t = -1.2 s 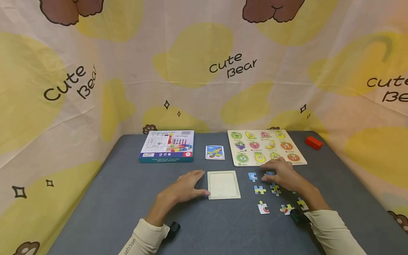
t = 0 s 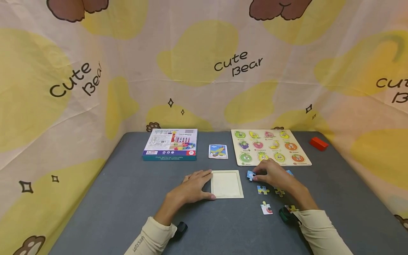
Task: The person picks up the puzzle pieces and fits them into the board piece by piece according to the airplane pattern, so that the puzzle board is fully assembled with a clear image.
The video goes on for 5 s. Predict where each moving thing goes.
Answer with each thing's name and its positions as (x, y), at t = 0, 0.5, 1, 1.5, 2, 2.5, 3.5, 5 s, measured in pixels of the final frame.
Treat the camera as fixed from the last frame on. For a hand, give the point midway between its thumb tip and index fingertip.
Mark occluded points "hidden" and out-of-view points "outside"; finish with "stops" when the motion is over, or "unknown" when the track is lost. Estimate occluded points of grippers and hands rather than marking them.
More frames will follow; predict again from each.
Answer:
light blue corner puzzle piece: (251, 175) (229, 178) (219, 178) stops
blue sky edge puzzle piece: (274, 175) (274, 175) (274, 175) (274, 175) (274, 175) (274, 175) (273, 175) (255, 175)
right hand: (250, 177) (230, 179) (219, 179) (217, 178) (217, 177) (224, 176) (269, 177) (254, 177)

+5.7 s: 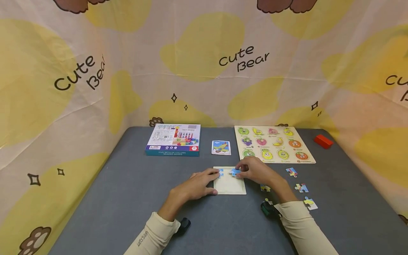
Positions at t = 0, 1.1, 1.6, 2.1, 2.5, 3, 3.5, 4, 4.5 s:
blue sky edge puzzle piece: (235, 173) (226, 173) (226, 172) (226, 172) (225, 173) (228, 172) stops
right hand: (234, 173) (225, 173) (226, 174) (226, 173) (225, 174) (226, 173) (228, 173) (253, 171) (281, 170)

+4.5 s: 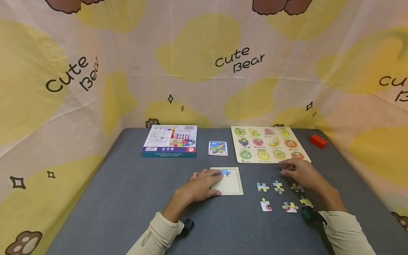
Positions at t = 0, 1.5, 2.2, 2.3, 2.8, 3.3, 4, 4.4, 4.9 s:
blue and red corner puzzle piece: hidden (288, 172) (268, 171) (263, 171) (243, 173) (233, 174) stops
right hand: (277, 170) (287, 175) (268, 173) (263, 173) (242, 174) (233, 173) stops

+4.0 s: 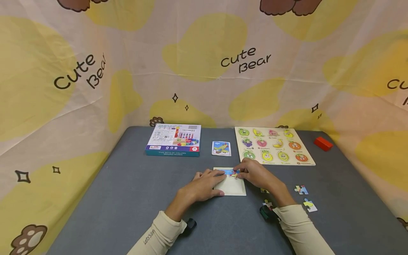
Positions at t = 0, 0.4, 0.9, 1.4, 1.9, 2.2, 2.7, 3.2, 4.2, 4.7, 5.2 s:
blue and yellow-green edge puzzle piece: (265, 190) (265, 190) (265, 190) (265, 190) (265, 190) (265, 188) (265, 188) (265, 188) (251, 183) (234, 181) (223, 181)
left hand: (224, 185) (224, 185) (230, 185) (234, 185) (233, 186) (233, 186) (233, 185) (226, 183) (216, 183) stops
right hand: (233, 174) (234, 175) (233, 174) (235, 173) (251, 180) (260, 189) (263, 191) (263, 192) (249, 186) (233, 182) (223, 182)

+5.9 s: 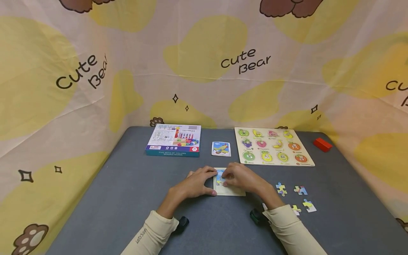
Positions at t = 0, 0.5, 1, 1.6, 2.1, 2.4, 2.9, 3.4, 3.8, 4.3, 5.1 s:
yellow and blue center puzzle piece: (281, 189) (281, 189) (281, 189) (281, 189) (281, 189) (281, 189) (282, 189) (282, 189) (281, 189) (281, 188) (260, 182)
right hand: (220, 182) (219, 182) (220, 182) (220, 182) (226, 179) (238, 180) (262, 187) (277, 191) (281, 193) (280, 193) (260, 185)

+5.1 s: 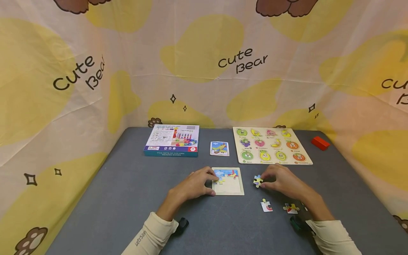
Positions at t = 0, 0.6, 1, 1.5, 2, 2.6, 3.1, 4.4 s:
yellow and blue center puzzle piece: (258, 181) (237, 183) (229, 182) stops
right hand: (258, 184) (237, 183) (230, 183) (226, 182) (225, 182) (226, 181) (227, 180) (286, 186)

